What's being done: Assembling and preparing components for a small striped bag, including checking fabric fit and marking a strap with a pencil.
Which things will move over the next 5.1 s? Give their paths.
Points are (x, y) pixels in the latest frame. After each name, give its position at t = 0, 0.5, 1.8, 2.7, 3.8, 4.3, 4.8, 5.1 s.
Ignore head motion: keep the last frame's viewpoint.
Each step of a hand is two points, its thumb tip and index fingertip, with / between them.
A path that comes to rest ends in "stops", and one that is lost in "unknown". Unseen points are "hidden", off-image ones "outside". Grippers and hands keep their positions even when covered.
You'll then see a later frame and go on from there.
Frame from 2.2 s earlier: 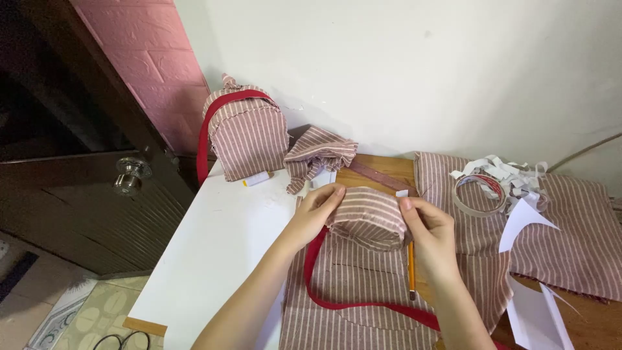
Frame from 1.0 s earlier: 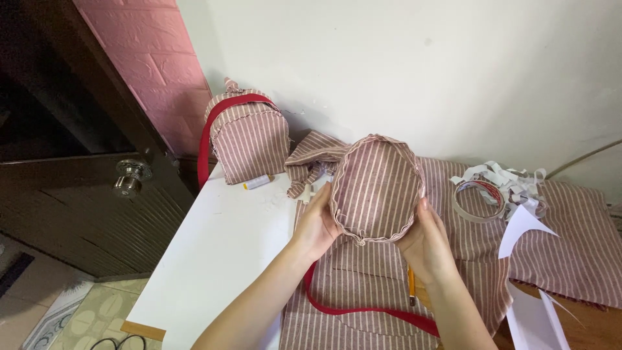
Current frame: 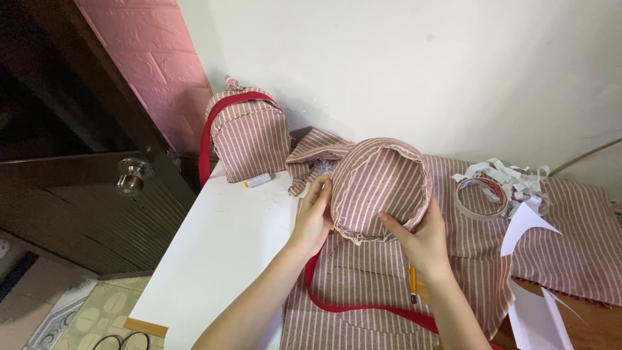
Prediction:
round striped fabric bag piece: (380, 191) (393, 183) (377, 187) (372, 200) (365, 222) (367, 224) (375, 222) (371, 227)
left hand: (327, 185)/(334, 183) (358, 206)/(343, 169) (341, 188)/(335, 166) (331, 191)/(326, 158) (351, 221)/(343, 216) (356, 229)/(345, 223) (357, 245)/(352, 249) (356, 241)/(345, 243)
right hand: (379, 220)/(411, 185) (380, 214)/(430, 177) (392, 205)/(431, 181) (409, 220)/(415, 198) (380, 227)/(403, 219) (383, 233)/(404, 230) (397, 242)/(397, 246) (386, 236)/(400, 237)

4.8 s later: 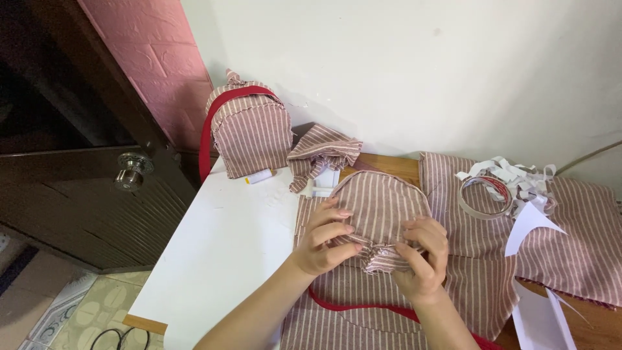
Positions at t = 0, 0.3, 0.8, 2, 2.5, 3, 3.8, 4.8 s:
round striped fabric bag piece: (380, 220) (377, 225) (382, 216) (395, 196) (371, 200) (379, 202) (370, 215) (384, 199)
left hand: (362, 243)/(356, 247) (361, 239)/(349, 241) (362, 212)/(347, 176) (359, 199)/(351, 165) (333, 180)/(338, 166) (329, 171)/(335, 169) (338, 182)/(351, 183) (337, 175)/(353, 178)
right hand: (403, 240)/(403, 245) (391, 235)/(406, 236) (409, 211)/(442, 195) (430, 195)/(445, 181) (398, 205)/(420, 172) (417, 195)/(415, 184) (402, 219)/(414, 198) (436, 196)/(427, 195)

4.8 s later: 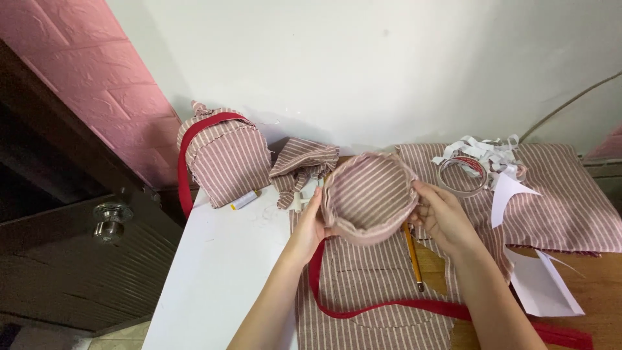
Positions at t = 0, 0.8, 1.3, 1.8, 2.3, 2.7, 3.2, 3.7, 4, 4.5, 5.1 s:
round striped fabric bag piece: (369, 197) (365, 193) (369, 254) (370, 252) (370, 244) (367, 240) (367, 237) (369, 242) (370, 246) (366, 246) (352, 225)
left hand: (320, 184)/(336, 183) (329, 192)/(320, 176) (354, 208)/(352, 212) (362, 217)/(353, 202) (347, 218)/(348, 195) (349, 215)/(346, 191) (345, 207)/(343, 179) (350, 213)/(350, 189) (348, 217)/(351, 199) (347, 213)/(351, 192) (322, 203)/(323, 187)
right hand: (417, 184)/(409, 185) (395, 192)/(404, 174) (375, 219)/(374, 185) (376, 224)/(372, 205) (382, 213)/(379, 194) (378, 212)/(379, 192) (378, 214)/(380, 181) (381, 219)/(381, 191) (383, 216)/(381, 197) (380, 217)/(372, 197) (365, 226)/(377, 197)

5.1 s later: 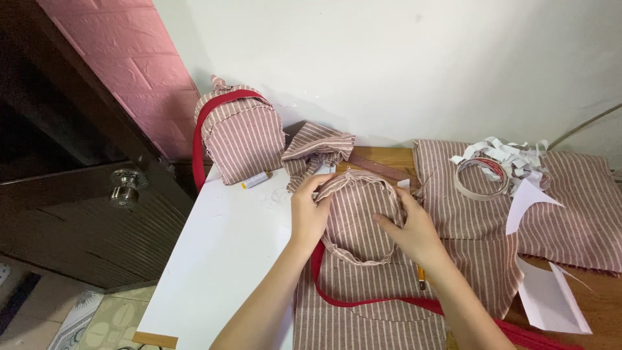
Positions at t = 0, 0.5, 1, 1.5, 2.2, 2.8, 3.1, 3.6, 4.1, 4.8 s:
round striped fabric bag piece: (360, 218) (354, 212) (357, 183) (373, 179) (368, 182) (355, 199) (360, 203) stops
left hand: (331, 192)/(334, 176) (330, 186)/(326, 170) (303, 166)/(308, 151) (321, 173)/(326, 156) (334, 180)/(330, 171) (334, 192)/(315, 161) (334, 194)/(314, 173) (298, 183)/(317, 172) (303, 181)/(320, 162) (298, 183)/(319, 166)
right hand: (373, 220)/(388, 192) (381, 204)/(392, 183) (397, 195)/(386, 189) (419, 182)/(394, 192) (403, 211)/(410, 161) (396, 198)/(408, 179) (403, 196)/(412, 201) stops

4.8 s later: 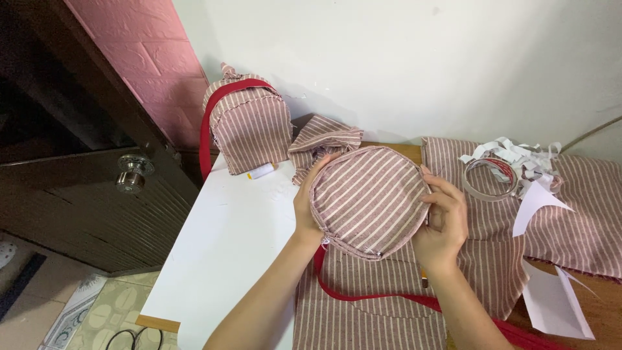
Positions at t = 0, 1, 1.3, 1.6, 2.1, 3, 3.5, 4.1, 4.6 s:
round striped fabric bag piece: (369, 202) (370, 201) (370, 200) (370, 201) (370, 199) (370, 199) (370, 199) (370, 198) (367, 175)
left hand: (306, 176)/(329, 160) (308, 178)/(331, 160) (309, 177)/(331, 160) (310, 178)/(331, 160) (310, 177)/(331, 158) (319, 180)/(330, 160) (323, 181)/(331, 160) (339, 183)/(331, 158) (333, 172)/(329, 155)
right hand: (412, 192)/(422, 199) (410, 193)/(422, 198) (410, 194)/(422, 199) (408, 194)/(423, 199) (409, 197)/(423, 200) (408, 195)/(424, 198) (409, 195)/(423, 199) (407, 195)/(422, 198) (386, 204)/(401, 187)

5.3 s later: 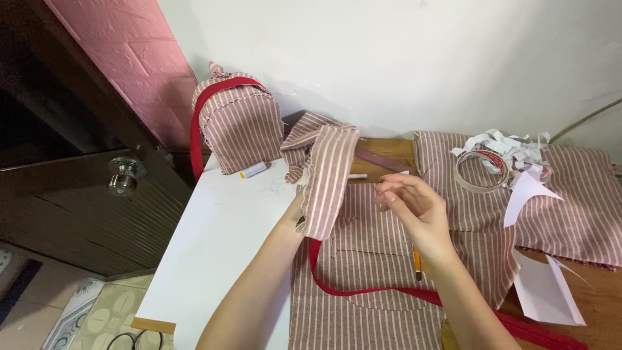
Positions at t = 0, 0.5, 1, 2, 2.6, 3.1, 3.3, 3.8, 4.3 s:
round striped fabric bag piece: (328, 183) (340, 193) (347, 199) (330, 188) (353, 197) (354, 190) (353, 189) (350, 185) (360, 183)
left hand: (327, 181)/(326, 172) (328, 193)/(328, 187) (339, 195)/(339, 194) (334, 190)/(342, 194) (344, 183)/(343, 183) (333, 173)/(334, 174) (328, 170)/(331, 171) (323, 166)/(325, 161) (338, 177)/(331, 156)
right hand: (388, 195)/(386, 178) (387, 198)/(404, 186) (386, 195)/(403, 192) (387, 191)/(406, 191) (396, 188)/(416, 183) (397, 185)/(418, 185) (401, 183)/(422, 183) (403, 178)/(401, 166) (391, 186)/(408, 161)

